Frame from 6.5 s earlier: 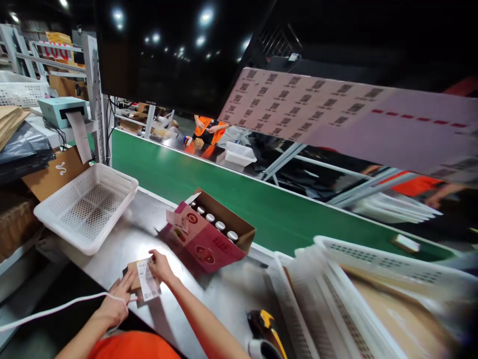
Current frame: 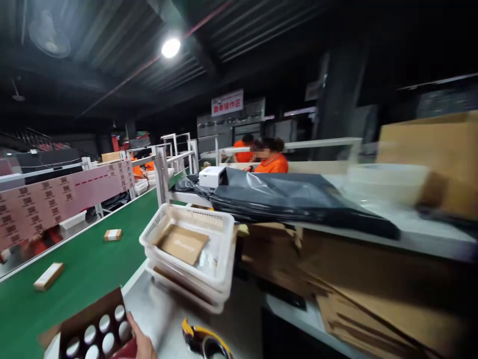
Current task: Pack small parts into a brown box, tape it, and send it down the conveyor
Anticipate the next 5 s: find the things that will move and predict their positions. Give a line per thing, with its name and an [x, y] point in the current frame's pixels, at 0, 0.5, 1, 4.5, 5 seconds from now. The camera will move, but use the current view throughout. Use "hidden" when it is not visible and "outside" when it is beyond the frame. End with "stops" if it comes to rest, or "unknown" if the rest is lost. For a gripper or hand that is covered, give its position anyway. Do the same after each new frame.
pink printed paper slip: hidden hidden outside [96, 222] [96, 222]

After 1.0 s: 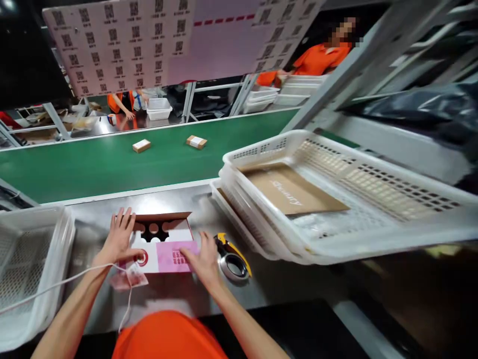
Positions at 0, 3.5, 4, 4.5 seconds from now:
pink carton of bottles: [161, 247] [180, 235] hidden hidden
pink printed paper slip: [128, 277] [192, 104] stops

